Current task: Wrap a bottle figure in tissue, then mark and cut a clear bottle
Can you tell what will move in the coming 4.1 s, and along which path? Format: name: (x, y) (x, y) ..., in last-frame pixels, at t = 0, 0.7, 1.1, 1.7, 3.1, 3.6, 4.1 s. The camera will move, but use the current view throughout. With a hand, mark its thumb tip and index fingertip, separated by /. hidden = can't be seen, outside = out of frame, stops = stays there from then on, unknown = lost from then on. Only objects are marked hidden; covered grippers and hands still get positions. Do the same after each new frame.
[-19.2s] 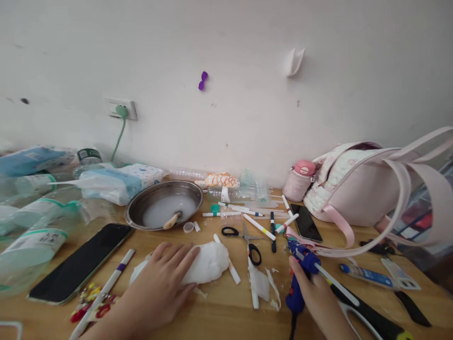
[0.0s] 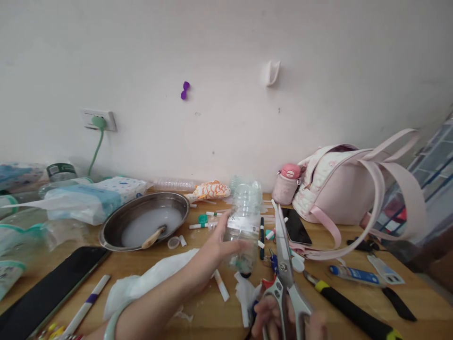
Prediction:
clear plastic bottle: (244, 230) (274, 248) (270, 249) (268, 251) (242, 280) (252, 293) (265, 285)
large grey-handled scissors: hidden hidden (290, 269) (288, 269) (267, 282) (270, 276) (299, 268)
white bottle label: (243, 225) (275, 258) (272, 258) (271, 259) (233, 251) hidden hidden
left hand: (251, 245)/(241, 212) (267, 269)/(263, 266) (266, 267)/(260, 268) (264, 267)/(258, 266) (243, 244)/(235, 239) (248, 264)/(246, 267) (239, 252)/(242, 260)

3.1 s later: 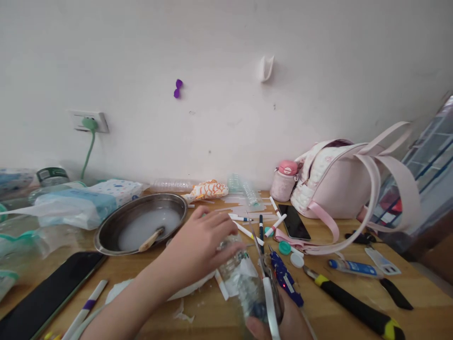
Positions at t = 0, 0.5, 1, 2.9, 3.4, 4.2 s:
clear plastic bottle: (242, 279) (252, 290) (265, 282) hidden (272, 247) (257, 246)
large grey-handled scissors: (267, 279) (270, 273) (299, 263) hidden (329, 256) (316, 256)
white bottle label: (232, 250) hidden hidden (204, 212) (182, 202) (224, 240)
left hand: (242, 243)/(233, 238) (247, 262)/(245, 265) (238, 250)/(242, 258) (196, 212)/(176, 234) (192, 199)/(187, 201) (232, 217)/(223, 237)
right hand: (252, 312)/(256, 283) (254, 310)/(260, 275) (272, 288)/(274, 267) unknown

